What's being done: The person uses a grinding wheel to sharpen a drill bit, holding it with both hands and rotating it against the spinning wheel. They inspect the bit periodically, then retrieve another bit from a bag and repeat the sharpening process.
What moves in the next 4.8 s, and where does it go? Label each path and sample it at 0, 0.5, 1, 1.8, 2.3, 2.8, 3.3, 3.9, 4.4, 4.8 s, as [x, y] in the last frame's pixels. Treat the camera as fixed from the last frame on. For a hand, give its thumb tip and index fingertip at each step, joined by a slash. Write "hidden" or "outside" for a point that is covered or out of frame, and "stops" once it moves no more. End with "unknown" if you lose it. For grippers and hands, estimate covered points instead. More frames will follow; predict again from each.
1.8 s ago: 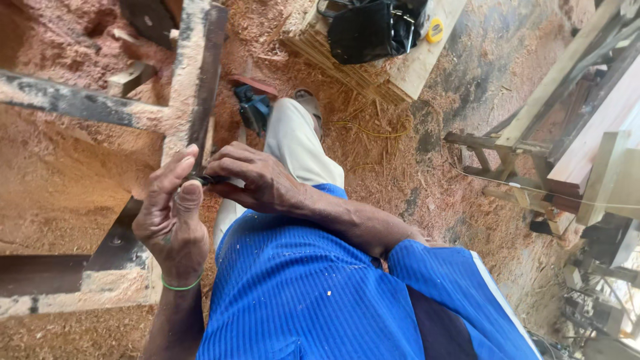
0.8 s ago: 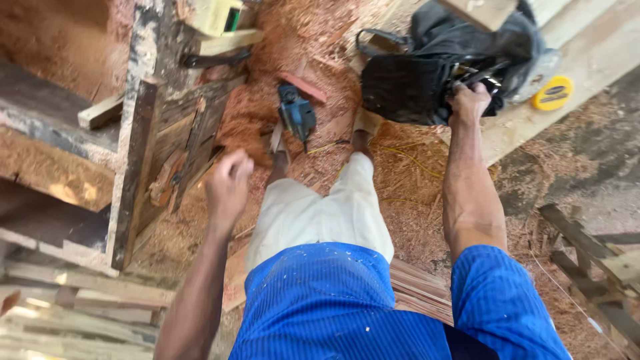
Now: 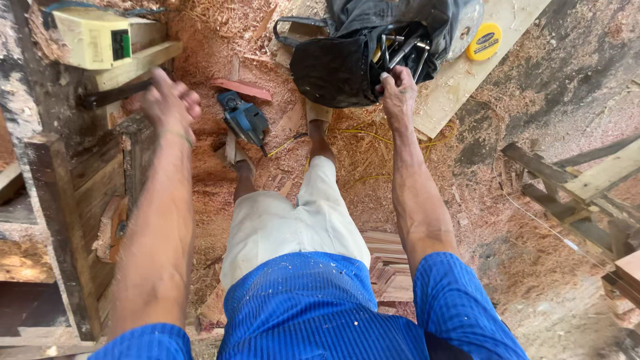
thick twist drill bit: hidden [353, 106] hidden hidden hidden hidden hidden hidden hidden [346, 33]
black tool bag: [370, 50] [370, 50] [379, 43] [384, 44] [358, 66] [368, 56] [361, 55] [375, 59] stops
left hand: [161, 73]/[174, 84] [308, 159]/[301, 150] [358, 68]/[345, 56] [330, 6]/[326, 5] [314, 49]/[309, 63] [327, 81]/[329, 55] [325, 52]/[319, 53] [335, 52]/[331, 52] [358, 46]/[347, 46] [361, 48]/[350, 44]
right hand: [384, 73]/[386, 73] [355, 131]/[353, 121] [426, 75]/[429, 76] [382, 58]/[386, 54] [389, 60]/[397, 46] [379, 53]/[386, 32] unknown

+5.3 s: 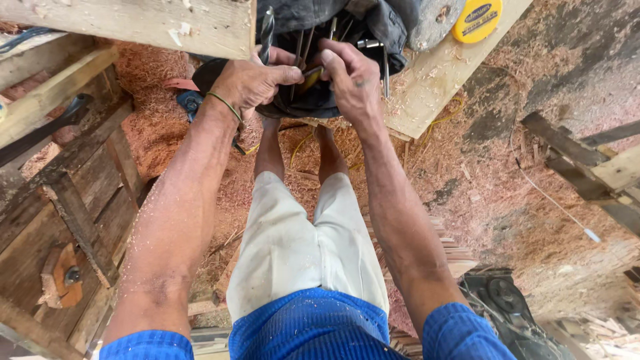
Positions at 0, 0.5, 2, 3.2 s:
thick twist drill bit: [267, 36] hidden hidden [493, 308]
thin metal bit: [314, 69] [322, 63] [370, 245] hidden
left hand: [300, 77]/[297, 68] [276, 47]/[275, 36] [128, 121]/[131, 115] [504, 324]/[497, 321]
right hand: [327, 54]/[322, 44] [324, 65]/[317, 56] [400, 221]/[397, 214] [479, 306]/[484, 303]

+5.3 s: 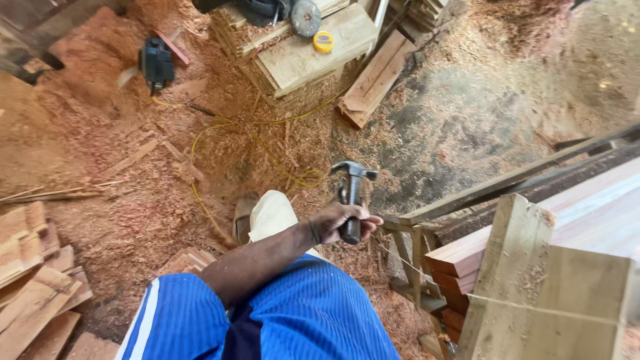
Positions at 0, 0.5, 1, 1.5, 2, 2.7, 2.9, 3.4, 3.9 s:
thick twist drill bit: [342, 196] [366, 208] [354, 211] [413, 293] [415, 295] [385, 154] [322, 122] hidden hidden
claw hammer: [353, 195] [378, 208] [363, 212] [424, 292] [425, 301] [400, 148] [332, 115] [276, 142] [347, 55]
white clip lamp with cord: hidden [525, 209] [485, 270] outside outside [607, 164] [622, 170] [607, 105] [626, 93]
left hand: [364, 214]/[365, 210] [391, 231]/[401, 230] [378, 233]/[387, 236] [430, 325]/[428, 315] [437, 327]/[438, 324] [421, 160]/[424, 151] [352, 118]/[348, 118] [283, 136]/[280, 139] [356, 59]/[349, 53]

